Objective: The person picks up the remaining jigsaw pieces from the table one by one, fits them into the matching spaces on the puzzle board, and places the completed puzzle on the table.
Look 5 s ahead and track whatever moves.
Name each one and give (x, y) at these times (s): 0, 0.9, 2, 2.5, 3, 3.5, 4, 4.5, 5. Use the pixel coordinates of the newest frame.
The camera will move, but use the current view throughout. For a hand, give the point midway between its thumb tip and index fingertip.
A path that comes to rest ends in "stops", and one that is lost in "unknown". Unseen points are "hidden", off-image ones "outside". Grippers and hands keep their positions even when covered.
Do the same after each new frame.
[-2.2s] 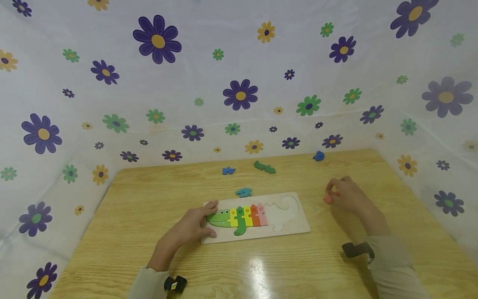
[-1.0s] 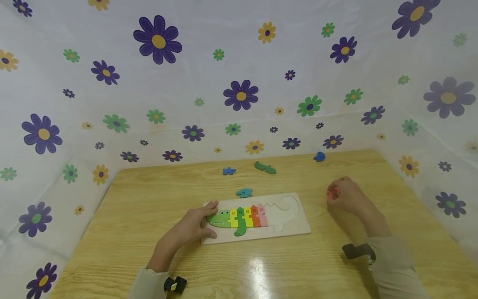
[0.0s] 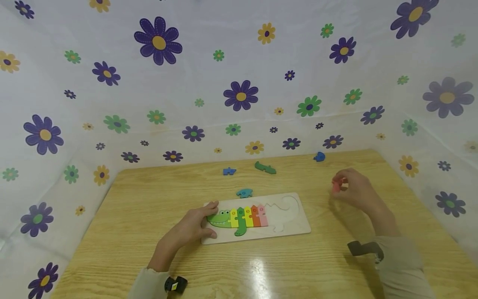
salmon pink puzzle piece: (337, 184) (339, 178) (339, 173) (340, 172) (336, 172) (335, 172) (332, 173) (331, 173) (328, 175)
right hand: (333, 186) (335, 180) (335, 175) (335, 174) (332, 174) (331, 174) (328, 175) (327, 176) (324, 177)

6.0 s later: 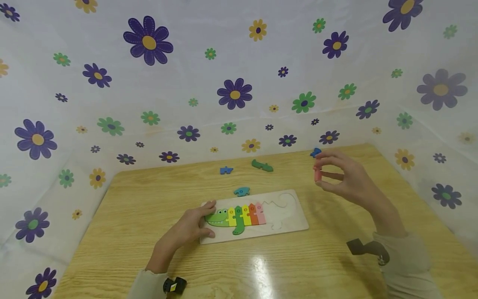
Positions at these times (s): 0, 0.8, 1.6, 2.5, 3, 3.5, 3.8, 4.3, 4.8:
salmon pink puzzle piece: (318, 174) (313, 176) (309, 179) (303, 183) (299, 185) (297, 186) (296, 186) (294, 188) (293, 190)
right hand: (315, 177) (310, 179) (306, 183) (302, 187) (298, 189) (296, 190) (295, 190) stops

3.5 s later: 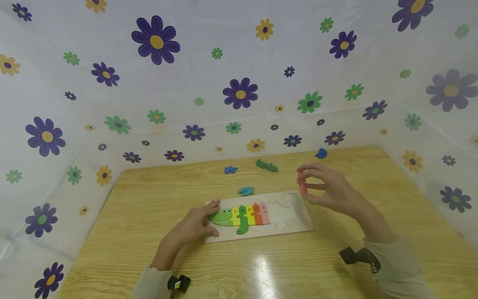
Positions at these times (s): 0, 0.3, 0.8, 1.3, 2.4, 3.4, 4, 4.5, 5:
salmon pink puzzle piece: (302, 187) (301, 187) (299, 189) (298, 190) (292, 194) (288, 196) (286, 198) stops
right hand: (301, 190) (300, 190) (298, 191) (296, 191) (290, 194) (287, 197) (284, 200) stops

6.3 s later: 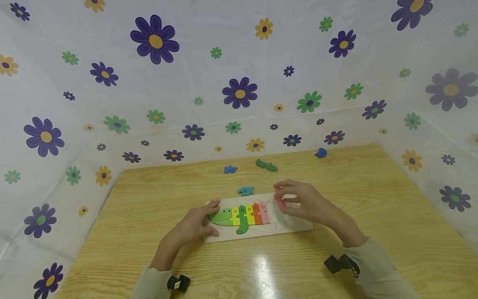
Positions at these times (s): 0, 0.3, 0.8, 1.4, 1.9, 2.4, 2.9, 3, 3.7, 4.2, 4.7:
salmon pink puzzle piece: (280, 202) (279, 203) (279, 205) (277, 207) (276, 209) (275, 211) (274, 212) stops
right hand: (279, 204) (277, 204) (276, 206) (275, 207) (273, 209) (272, 210) (272, 211) (272, 212) (270, 212) stops

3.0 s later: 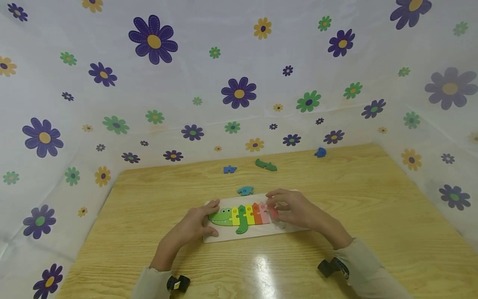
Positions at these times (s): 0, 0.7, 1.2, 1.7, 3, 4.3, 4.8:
right hand: (271, 211) (269, 212) (269, 214) (268, 214) (268, 215) (269, 179) (271, 172)

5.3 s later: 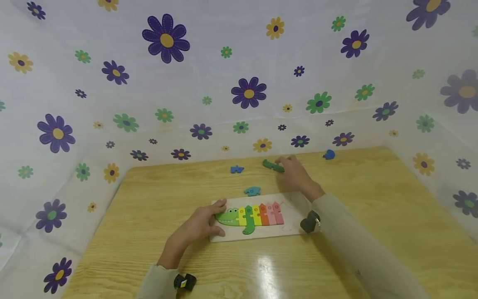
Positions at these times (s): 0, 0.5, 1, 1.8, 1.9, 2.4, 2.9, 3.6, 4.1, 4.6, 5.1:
dark green puzzle piece: (273, 166) (272, 166) (274, 168) (277, 172) (277, 173) (281, 172) (285, 170) (289, 172) (293, 176) (295, 175) (299, 173)
right hand: (277, 168) (275, 167) (277, 169) (272, 173) (273, 173) (276, 172) (281, 171) (286, 173) (289, 176) (292, 174) (295, 174)

